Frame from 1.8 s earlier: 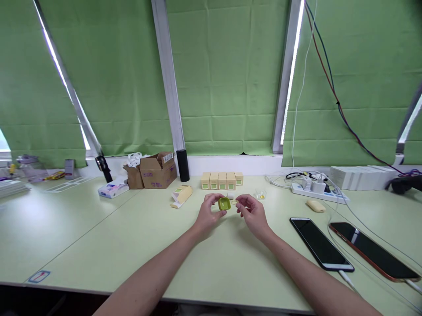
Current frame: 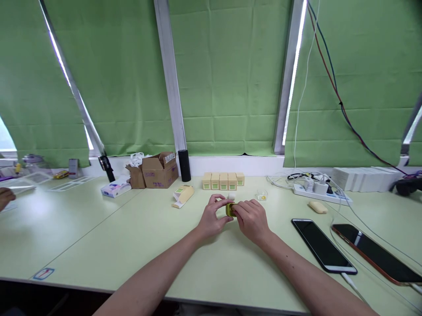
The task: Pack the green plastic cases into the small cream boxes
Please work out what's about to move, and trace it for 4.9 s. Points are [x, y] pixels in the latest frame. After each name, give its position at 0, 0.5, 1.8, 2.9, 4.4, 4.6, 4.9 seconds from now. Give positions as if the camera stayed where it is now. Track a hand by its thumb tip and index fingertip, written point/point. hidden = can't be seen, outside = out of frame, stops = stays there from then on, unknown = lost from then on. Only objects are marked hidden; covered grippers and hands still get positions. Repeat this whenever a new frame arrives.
left hand: [231, 218]/[234, 203] [231, 219]/[234, 204] [232, 216]/[229, 200] [229, 204]/[229, 209] stops
right hand: [238, 209]/[233, 212] [237, 209]/[233, 213] [238, 212]/[230, 199] stops

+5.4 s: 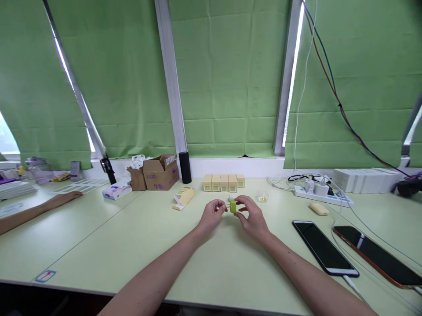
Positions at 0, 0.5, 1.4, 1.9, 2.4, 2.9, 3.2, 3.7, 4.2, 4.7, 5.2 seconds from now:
green plastic case: [233, 206] [234, 206] [231, 206] [231, 206] [231, 206] [237, 202] [235, 205] [232, 212] [223, 201] stops
small metal wire loop: [228, 206] hidden hidden hidden hidden [230, 201] [234, 208] [225, 206] [217, 204] stops
left hand: [227, 205]/[226, 209] [224, 211]/[225, 198] [230, 213]/[230, 201] [230, 213]/[231, 200] [229, 212]/[230, 198] [225, 212]/[229, 198] [228, 215]/[233, 199] [229, 217]/[237, 207] [225, 207]/[222, 197] stops
right hand: [238, 212]/[234, 201] [239, 212]/[233, 199] [238, 212]/[228, 208] [238, 212]/[228, 208] [237, 211]/[230, 208] [242, 200]/[241, 206] [241, 201]/[240, 208] [237, 204]/[236, 212] [236, 210]/[237, 213] [236, 203]/[235, 191] [235, 194]/[236, 195]

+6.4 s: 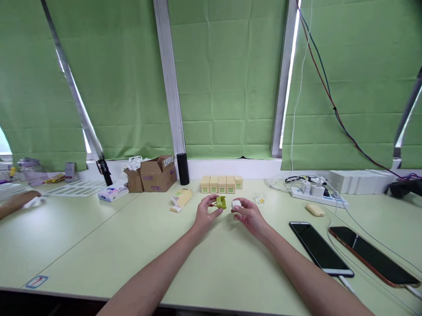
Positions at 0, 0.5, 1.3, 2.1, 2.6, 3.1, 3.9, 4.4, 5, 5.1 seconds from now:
green plastic case: [221, 202] [222, 203] [226, 208] [228, 206] [227, 204] [226, 203] [224, 207] stops
small white plastic insert: [236, 205] [235, 203] [233, 207] [232, 205] [232, 204] [229, 206] stops
left hand: [223, 209]/[218, 197] [223, 211]/[221, 197] [227, 217]/[226, 203] [228, 212]/[228, 200] [228, 212]/[226, 194] [228, 208]/[228, 196] [229, 207]/[231, 201] [233, 212]/[231, 201] stops
right hand: [234, 207]/[235, 202] [235, 204]/[235, 201] [231, 207]/[229, 206] [231, 205]/[229, 201] [229, 205]/[232, 205] [230, 211]/[230, 201] [232, 213]/[225, 206] [233, 214]/[224, 203] stops

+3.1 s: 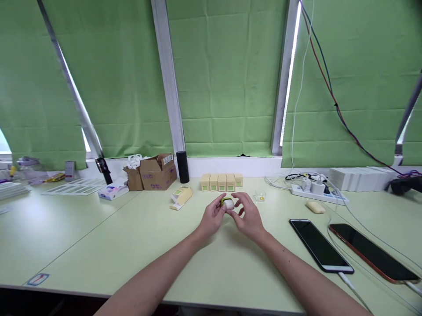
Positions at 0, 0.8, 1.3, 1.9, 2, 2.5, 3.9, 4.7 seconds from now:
green plastic case: [226, 201] [224, 205] [223, 206] [224, 205] [225, 205] [228, 203] [223, 200] [219, 195]
clear plastic cover with yellow spot: [260, 197] [260, 197] [260, 197] [260, 197] [260, 197] [260, 197] [260, 198] [239, 197]
left hand: [228, 205]/[228, 194] [229, 205]/[230, 199] [233, 209]/[231, 199] [232, 207]/[232, 200] [232, 207]/[232, 199] [226, 208]/[224, 195] [225, 203]/[223, 201] [220, 197]/[219, 198]
right hand: [229, 209]/[230, 199] [232, 211]/[224, 204] [233, 212]/[224, 201] [232, 213]/[223, 202] [232, 214]/[224, 200] [231, 205]/[233, 196] [264, 201]/[264, 190] [242, 198]/[244, 193]

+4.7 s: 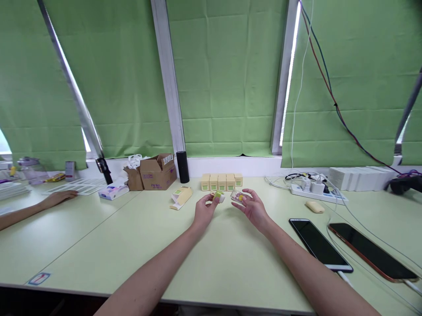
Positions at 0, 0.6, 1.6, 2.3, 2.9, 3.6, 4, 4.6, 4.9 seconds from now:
green plastic case: [218, 195] [219, 196] [224, 201] [226, 203] [228, 202] [233, 199] [235, 197] [235, 203] [235, 205]
small white plastic insert: [222, 198] [223, 199] [229, 203] hidden hidden hidden hidden hidden hidden
clear plastic cover with yellow spot: [238, 197] [231, 208] [226, 206] [225, 206] [228, 203] [234, 201] [236, 198] [235, 205] [235, 207]
left hand: [219, 196]/[219, 198] [219, 197]/[219, 197] [226, 203]/[224, 201] [227, 206]/[223, 198] [228, 207]/[225, 199] [220, 200]/[220, 197] [217, 200]/[219, 199] [198, 192]/[195, 185] [189, 192]/[179, 185]
right hand: [241, 197]/[244, 192] [232, 207]/[236, 195] [229, 207]/[232, 196] [227, 211]/[231, 197] [230, 204]/[231, 198] [239, 197]/[234, 196] [242, 195]/[240, 192] [235, 208]/[240, 192] [237, 212]/[238, 196]

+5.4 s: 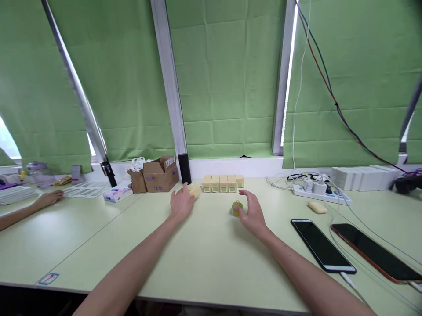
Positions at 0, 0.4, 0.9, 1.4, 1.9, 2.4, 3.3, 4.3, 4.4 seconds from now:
small cream box: [192, 192] [227, 194] [237, 191] [229, 204] [228, 209] [220, 200] [221, 199] [224, 204] [224, 204]
left hand: [192, 196]/[188, 185] [221, 205]/[223, 196] [229, 197]/[227, 185] [226, 211]/[226, 195] [216, 208]/[226, 207] [223, 208]/[217, 192] [218, 199]/[214, 191] [225, 209]/[223, 195] [225, 208]/[223, 195]
right hand: [237, 207]/[238, 194] [224, 207]/[225, 203] [238, 199]/[236, 192] [237, 211]/[234, 194] [243, 208]/[237, 193] [242, 209]/[235, 194] [238, 211]/[230, 196] [234, 208]/[231, 194] [234, 208]/[231, 194]

